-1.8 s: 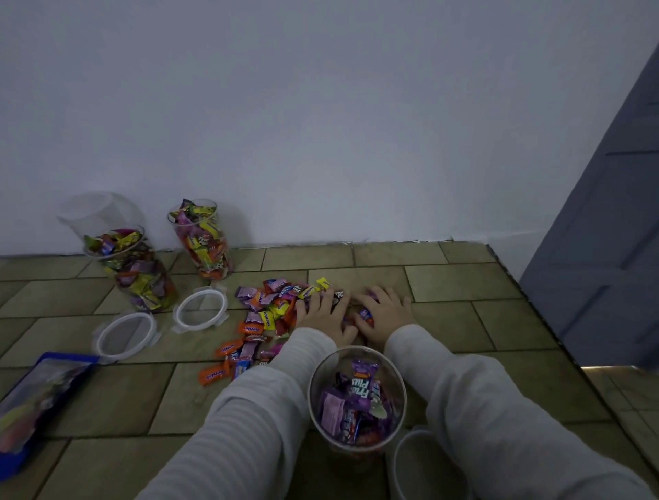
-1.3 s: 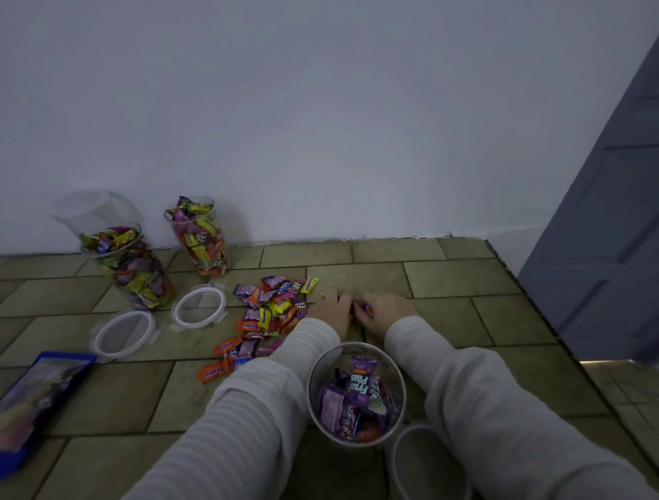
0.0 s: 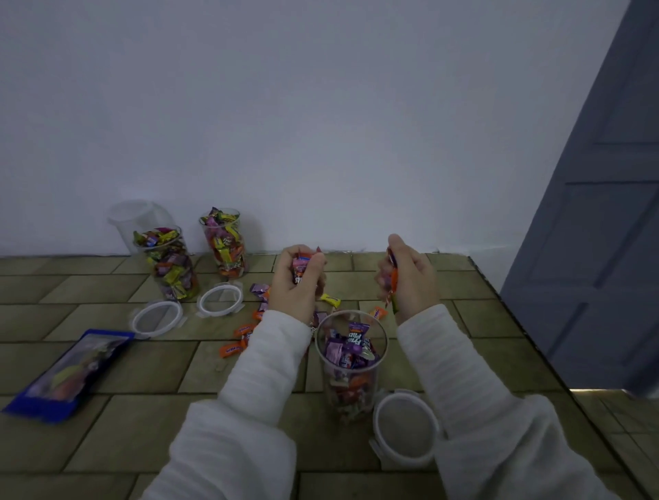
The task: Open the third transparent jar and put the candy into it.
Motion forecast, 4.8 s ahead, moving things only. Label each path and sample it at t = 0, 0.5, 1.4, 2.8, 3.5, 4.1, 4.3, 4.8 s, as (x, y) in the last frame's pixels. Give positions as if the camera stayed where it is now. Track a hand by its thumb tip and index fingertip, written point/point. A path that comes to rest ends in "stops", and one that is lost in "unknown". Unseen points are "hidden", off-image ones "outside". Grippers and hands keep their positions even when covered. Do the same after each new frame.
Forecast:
handful of wrapped candies: (303, 267) (318, 288) (349, 336) hidden hidden hidden hidden hidden
handful of wrapped candies: (391, 276) (377, 291) (372, 293) (352, 346) stops
left hand: (319, 256)/(314, 255) (346, 272)/(338, 280) (316, 280)/(349, 296) (321, 291)/(350, 308) (326, 289)/(351, 302) (318, 321)/(310, 305) (320, 337)/(297, 298) (315, 314)/(310, 290)
right hand: (391, 237)/(393, 266) (380, 249)/(377, 281) (376, 251)/(363, 281) (335, 319)/(331, 294) (336, 329)/(334, 320) (356, 312)/(351, 300) (338, 325)/(348, 296) (314, 309)/(314, 292)

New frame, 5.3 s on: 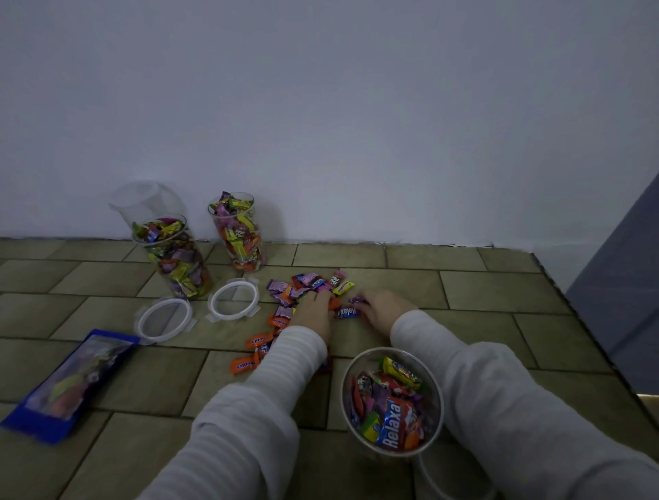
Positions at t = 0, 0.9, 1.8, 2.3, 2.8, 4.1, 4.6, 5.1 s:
handful of wrapped candies: (320, 296) (324, 261) (350, 326) (374, 398) (374, 398) (374, 398) hidden hidden
handful of wrapped candies: (359, 303) (418, 263) (425, 304) (429, 305) (424, 311) (392, 400) (393, 384) (393, 384)
left hand: (327, 309)/(329, 297) (330, 258)/(338, 245) (395, 318)/(377, 310) (361, 302)/(380, 315) (338, 316)/(378, 330) (346, 332)/(364, 345) (358, 322)/(368, 334) (353, 323)/(370, 356)
right hand: (354, 300)/(360, 298) (414, 248)/(412, 274) (434, 284)/(421, 321) (442, 283)/(425, 321) (436, 286)/(414, 323) (369, 357)/(352, 363) (354, 399)/(350, 339) (359, 390)/(342, 368)

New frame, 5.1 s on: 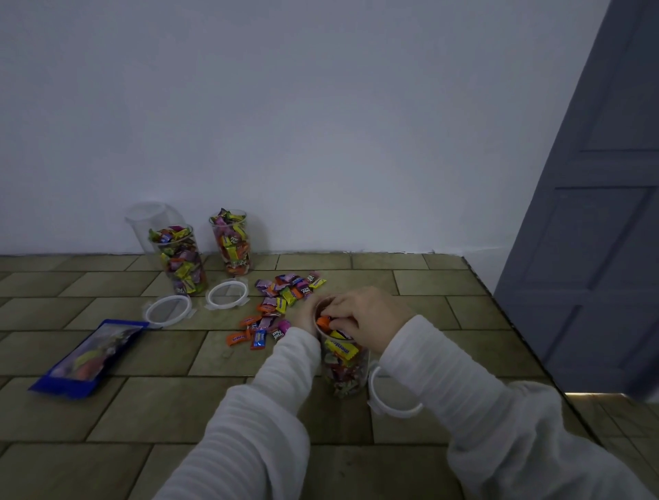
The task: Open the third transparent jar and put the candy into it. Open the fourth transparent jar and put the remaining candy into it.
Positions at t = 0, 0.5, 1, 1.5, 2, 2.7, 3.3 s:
transparent plastic jar: (345, 353) (345, 353) (348, 344) (265, 304) (86, 264) (84, 238) (108, 257)
round clear lid with white rim: (395, 389) (395, 389) (399, 386) (337, 333) (167, 294) (105, 294) (102, 312)
handful of wrapped candies: (348, 313) (348, 313) (349, 314) (272, 284) (93, 247) (83, 224) (104, 239)
left hand: (324, 293)/(335, 307) (306, 272)/(335, 289) (362, 356)/(329, 302) (290, 320)/(257, 278) (128, 272)/(85, 249) (109, 242)/(73, 230) (125, 257)/(97, 244)
right hand: (326, 314)/(315, 308) (387, 298)/(380, 294) (400, 359)/(400, 357) (351, 311)/(350, 309) (195, 281)/(197, 284) (133, 287)/(135, 290) (131, 302)/(135, 306)

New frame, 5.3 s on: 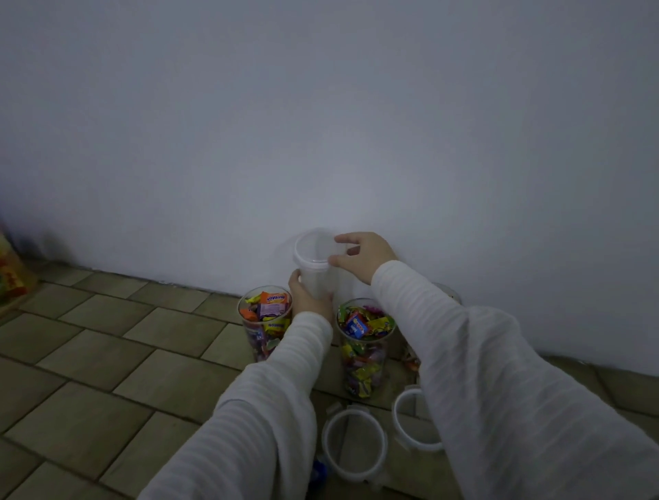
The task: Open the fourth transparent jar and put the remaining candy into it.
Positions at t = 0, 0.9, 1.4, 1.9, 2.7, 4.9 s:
transparent plastic jar: (319, 272) (516, 325) outside outside outside outside
round clear lid with white rim: (318, 247) (542, 238) outside outside outside outside
left hand: (329, 292)/(298, 271) (525, 332)/(489, 290) outside/(619, 435) outside outside outside
right hand: (328, 257)/(334, 236) (616, 236)/(582, 235) outside outside outside outside

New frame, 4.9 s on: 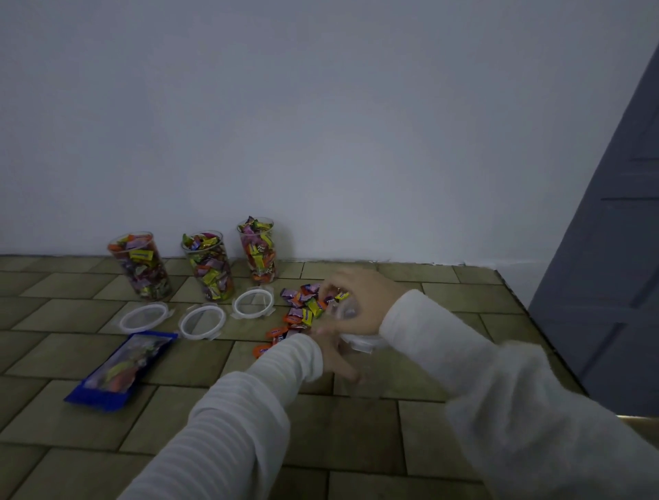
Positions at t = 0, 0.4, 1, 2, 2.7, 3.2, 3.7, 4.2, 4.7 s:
transparent plastic jar: (360, 353) (365, 360) (364, 366) (364, 352) stops
round clear lid with white rim: (358, 321) (366, 319) (358, 325) (423, 348) (412, 363) stops
handful of wrapped candies: hidden hidden hidden hidden hidden (304, 299) (312, 296) (318, 297) (321, 300)
handful of wrapped candies: hidden hidden hidden hidden hidden (332, 296) (328, 293) (330, 301) (348, 290)
left hand: (361, 378)/(350, 344) (352, 373)/(346, 351) (356, 389)/(351, 354) (365, 385)/(351, 344) (339, 384)/(346, 336) (315, 308)/(307, 292) (321, 296)/(311, 279) (320, 292)/(313, 291) (323, 297)/(321, 296)
right hand: (316, 331)/(322, 303) (342, 343)/(342, 310) (349, 346)/(343, 324) (432, 324)/(430, 342) (396, 315)/(398, 306) (338, 311)/(338, 283) (319, 301)/(323, 281) (321, 299)/(331, 293) (337, 283)/(349, 297)

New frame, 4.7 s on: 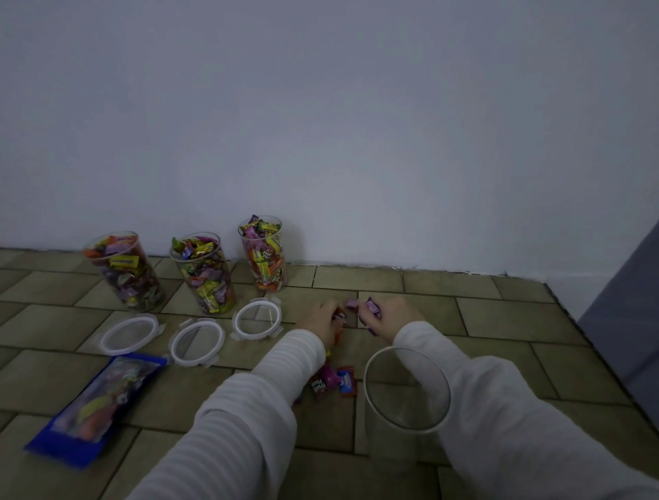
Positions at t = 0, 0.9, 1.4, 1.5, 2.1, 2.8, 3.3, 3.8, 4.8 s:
handful of wrapped candies: (338, 319) (373, 298) (378, 328) (374, 327) (394, 445) (394, 445) hidden hidden hidden
handful of wrapped candies: (371, 309) (442, 286) (429, 308) (430, 309) (431, 302) (421, 304) (378, 427) stops
pile of wrapped candies: (332, 378) (332, 378) (332, 378) (332, 378) (332, 378) (332, 378) (332, 378) (317, 373) (333, 327)
left hand: (341, 317)/(337, 313) (387, 285)/(390, 277) (411, 331)/(395, 329) (410, 334)/(387, 336) (425, 345)/(394, 351) (351, 319)/(405, 348) (355, 323)/(410, 359) (333, 381)/(301, 337) (332, 335)/(322, 311)
right hand: (359, 303)/(373, 319) (475, 247)/(440, 273) (467, 279)/(439, 313) (469, 280)/(438, 308) (472, 279)/(442, 302) (439, 292)/(435, 301) (419, 318)/(412, 334) (381, 328)/(375, 330) (330, 331)/(330, 307)

